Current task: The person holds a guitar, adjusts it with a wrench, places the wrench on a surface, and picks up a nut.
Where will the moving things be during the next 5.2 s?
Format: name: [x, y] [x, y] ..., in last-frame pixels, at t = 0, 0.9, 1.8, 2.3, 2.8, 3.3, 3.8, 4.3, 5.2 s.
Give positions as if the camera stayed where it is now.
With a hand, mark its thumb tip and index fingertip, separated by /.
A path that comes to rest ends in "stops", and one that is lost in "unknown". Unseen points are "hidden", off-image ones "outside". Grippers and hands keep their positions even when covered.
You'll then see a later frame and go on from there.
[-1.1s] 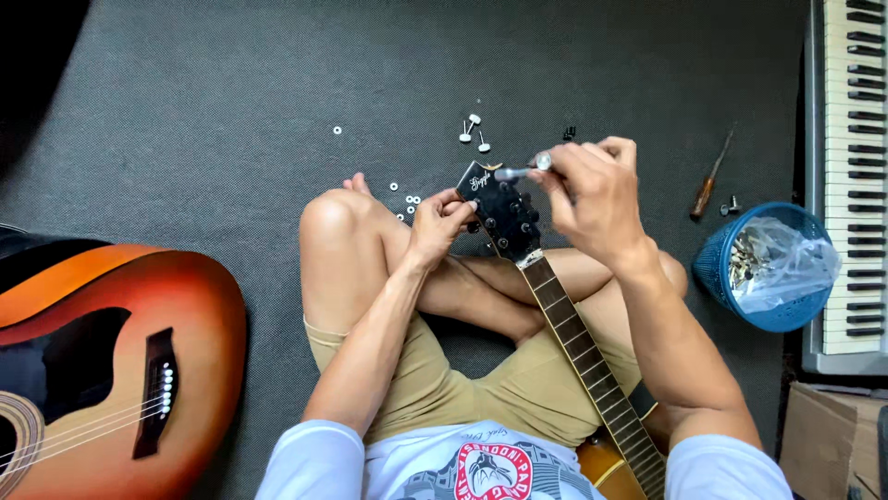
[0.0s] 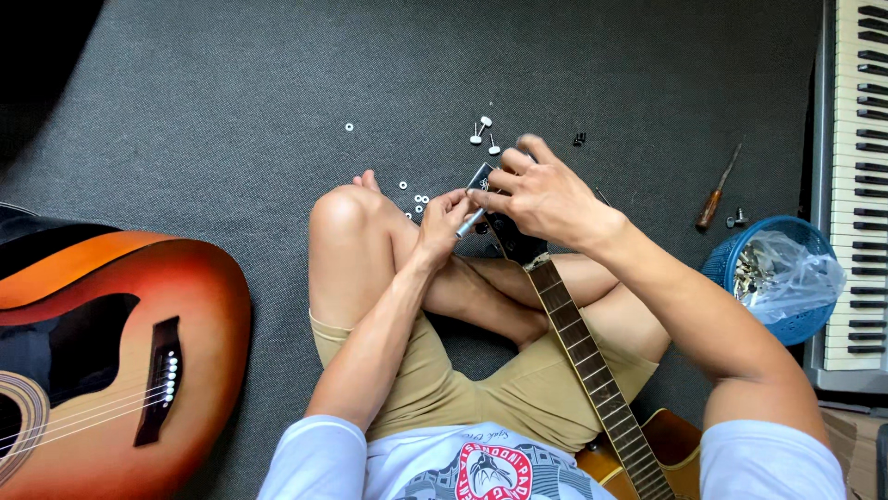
right hand: [487, 204]/[484, 197] [503, 193]/[478, 192] [496, 191]/[501, 188] [490, 193]/[498, 187] [489, 201]/[496, 189] [487, 193]/[498, 191] [486, 200]/[496, 197] stops

